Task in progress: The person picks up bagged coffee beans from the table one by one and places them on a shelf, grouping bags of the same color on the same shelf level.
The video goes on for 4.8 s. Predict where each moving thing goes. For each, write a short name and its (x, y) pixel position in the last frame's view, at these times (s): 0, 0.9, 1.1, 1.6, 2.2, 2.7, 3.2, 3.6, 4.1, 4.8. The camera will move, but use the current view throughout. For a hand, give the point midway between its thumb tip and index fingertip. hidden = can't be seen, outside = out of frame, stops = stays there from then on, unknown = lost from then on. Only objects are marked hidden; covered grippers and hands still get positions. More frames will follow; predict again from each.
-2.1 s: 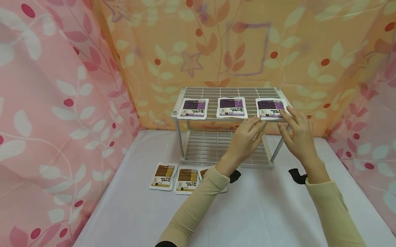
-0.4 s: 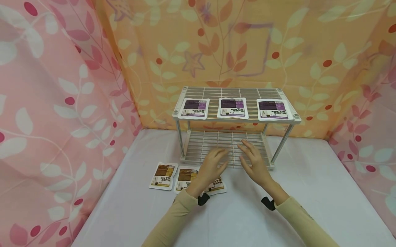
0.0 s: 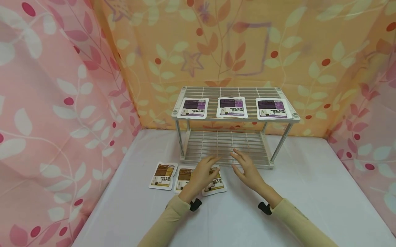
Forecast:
brown and yellow coffee bag: (213, 181) (213, 180) (213, 180) (212, 179) (213, 182) (218, 176) (227, 168) (233, 167) (240, 164) (250, 157)
left hand: (220, 164) (206, 176) (205, 178) (205, 180) (208, 186) (212, 184) (221, 180) (226, 177) (232, 172) (242, 166)
right hand: (231, 160) (222, 176) (221, 178) (221, 182) (223, 185) (228, 182) (235, 176) (241, 174) (249, 171) (258, 165)

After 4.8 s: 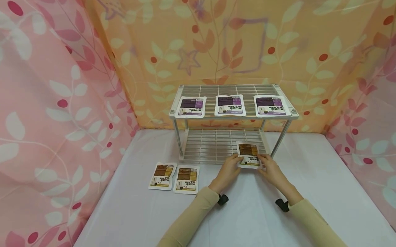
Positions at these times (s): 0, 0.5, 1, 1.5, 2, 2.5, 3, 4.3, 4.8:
brown and yellow coffee bag: (249, 155) (254, 153) (254, 152) (256, 151) stops
left hand: (242, 164) (247, 161) (249, 159) (251, 159) (251, 157) (245, 158) (234, 163) (210, 171) (201, 174)
right hand: (258, 162) (264, 160) (264, 159) (265, 158) (259, 157) (252, 157) (241, 161) (219, 169) (210, 172)

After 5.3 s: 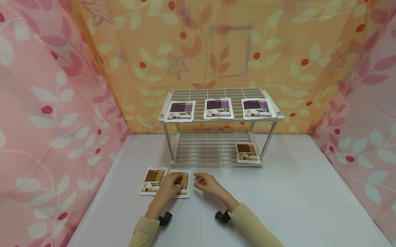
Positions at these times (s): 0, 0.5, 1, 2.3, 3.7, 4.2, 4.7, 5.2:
brown and yellow coffee bag: (179, 184) (179, 184) (180, 183) (196, 177) (213, 163) (215, 157) (217, 154) (218, 153)
left hand: (181, 181) (176, 184) (176, 185) (191, 183) (207, 171) (209, 165) (212, 161) (213, 159)
right hand: (193, 181) (187, 185) (187, 187) (202, 183) (219, 171) (221, 166) (223, 161) (224, 160)

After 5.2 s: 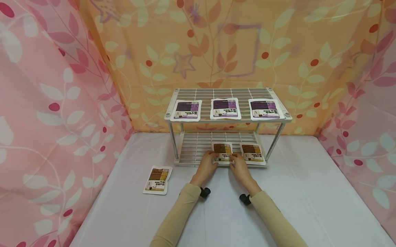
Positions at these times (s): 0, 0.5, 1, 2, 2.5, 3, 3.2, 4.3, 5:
brown and yellow coffee bag: (158, 180) (158, 180) (158, 180) (158, 180) (158, 180) (158, 180) (158, 180) (161, 181) (168, 181)
left hand: (218, 160) (218, 159) (216, 161) (199, 171) (188, 172) (175, 173) (168, 175) (154, 181) (159, 183)
right hand: (229, 161) (230, 161) (226, 161) (203, 170) (194, 175) (185, 181) (181, 183) (169, 190) (170, 190)

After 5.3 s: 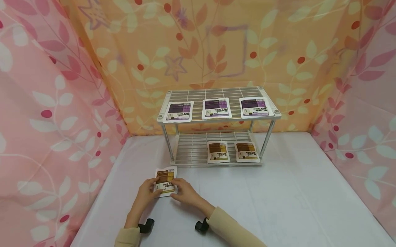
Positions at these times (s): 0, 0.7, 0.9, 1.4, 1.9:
brown and yellow coffee bag: (166, 181) (177, 174) (181, 172) (189, 167) (190, 159)
left hand: (158, 185) (171, 181) (175, 179) (184, 175) (186, 168)
right hand: (170, 190) (182, 183) (185, 180) (193, 175) (194, 168)

